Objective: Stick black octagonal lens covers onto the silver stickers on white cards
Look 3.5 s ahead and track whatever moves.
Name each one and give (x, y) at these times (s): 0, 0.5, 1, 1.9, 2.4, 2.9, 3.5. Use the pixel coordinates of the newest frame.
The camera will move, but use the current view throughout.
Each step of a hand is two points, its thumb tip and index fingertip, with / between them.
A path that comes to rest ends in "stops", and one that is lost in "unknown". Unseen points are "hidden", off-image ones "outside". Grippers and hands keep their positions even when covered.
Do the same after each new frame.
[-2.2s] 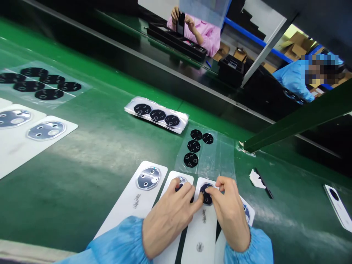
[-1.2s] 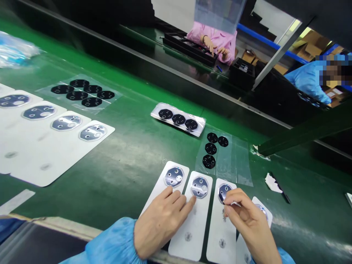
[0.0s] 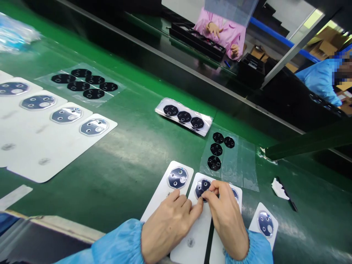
small black adhesive piece: (204, 197) (204, 197) (209, 185) (203, 185) (214, 180) (190, 186) (178, 183)
left hand: (188, 208)/(200, 198) (188, 207)/(200, 198) (184, 201)/(197, 190) (181, 202)/(196, 190) (180, 208)/(196, 195) (160, 197)/(172, 188) (153, 197)/(171, 187)
right hand: (214, 197)/(204, 199) (214, 195)/(205, 199) (215, 185)/(210, 189) (210, 186)/(203, 188) (217, 182)/(213, 188) (192, 188)/(190, 187) (185, 185)/(179, 187)

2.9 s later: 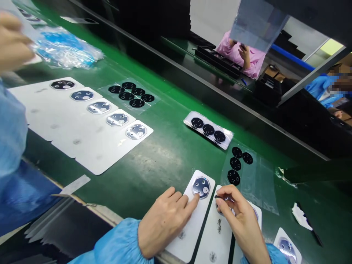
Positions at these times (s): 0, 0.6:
small black adhesive piece: (217, 197) (206, 191)
right hand: (219, 199)/(216, 197) (213, 195)/(207, 195)

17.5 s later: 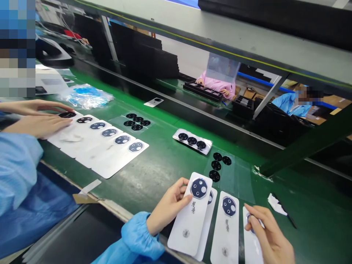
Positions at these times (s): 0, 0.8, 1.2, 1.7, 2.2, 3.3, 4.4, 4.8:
white card with silver octagonal sticker: (191, 214) (172, 212) stops
small black adhesive piece: hidden hidden (189, 196) (180, 189) (182, 186) (182, 186) (188, 183) (190, 181)
left hand: (197, 194)/(193, 191) (170, 194)/(171, 192) (171, 199)/(177, 196) (170, 196)/(178, 196) (171, 196)/(177, 195) (169, 196)/(175, 197) (169, 196)/(177, 196) (169, 191)/(176, 194)

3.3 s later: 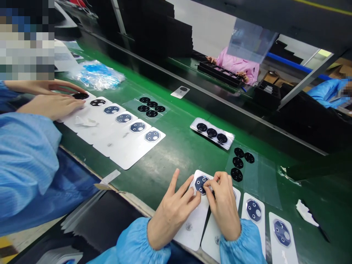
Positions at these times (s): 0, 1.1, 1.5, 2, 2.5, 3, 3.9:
small black adhesive piece: (205, 185) (213, 183) (216, 182) (211, 182) (199, 183) (199, 182) (205, 177)
left hand: (193, 196)/(198, 196) (194, 196)/(200, 196) (193, 191)/(199, 192) (193, 188)/(198, 189) stops
right hand: (210, 186)/(204, 189) (222, 180)/(221, 188) (219, 183)/(218, 189) (211, 183)/(211, 183) (206, 184)/(199, 186) (207, 184)/(199, 188) (214, 176)/(208, 180)

